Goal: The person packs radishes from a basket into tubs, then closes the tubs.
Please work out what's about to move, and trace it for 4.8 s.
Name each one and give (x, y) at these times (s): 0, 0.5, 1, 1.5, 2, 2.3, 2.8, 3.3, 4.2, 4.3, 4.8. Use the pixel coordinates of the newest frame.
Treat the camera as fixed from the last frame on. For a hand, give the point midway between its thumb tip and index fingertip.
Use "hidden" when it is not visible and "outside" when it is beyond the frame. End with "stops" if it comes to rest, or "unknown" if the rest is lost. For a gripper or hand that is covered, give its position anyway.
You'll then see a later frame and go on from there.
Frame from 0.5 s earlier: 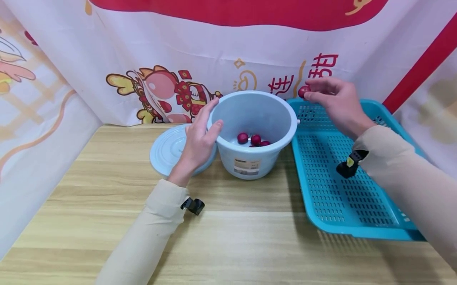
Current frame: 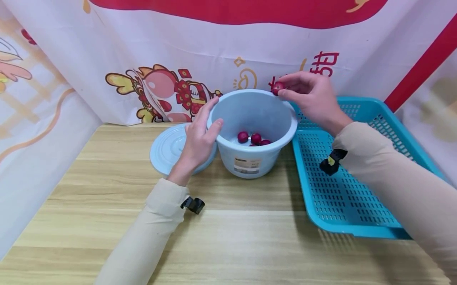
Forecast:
small red radish: (277, 88) (255, 102) (250, 114) (251, 116) (233, 142) (233, 142) (233, 142) hidden hidden hidden hidden
left hand: (217, 108) (217, 108) (217, 108) (217, 108) (217, 108) (218, 108) (201, 102) (155, 112) (140, 132) (139, 133) (137, 136)
right hand: (274, 86) (250, 101) (247, 114) (247, 116) (247, 114) (244, 110) (216, 106) (169, 103) (165, 138) (168, 140) (174, 140)

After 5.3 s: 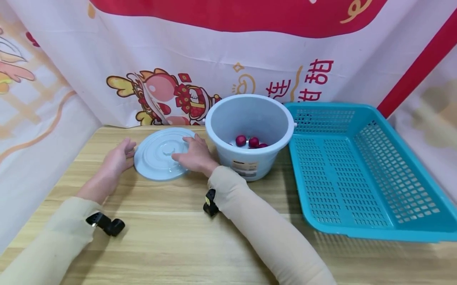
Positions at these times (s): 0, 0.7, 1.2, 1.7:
round light blue lid: (167, 153) (165, 155) (150, 147) (134, 118)
left hand: (129, 139) (135, 142) (115, 140) (102, 109)
right hand: (176, 145) (176, 145) (175, 133) (162, 100)

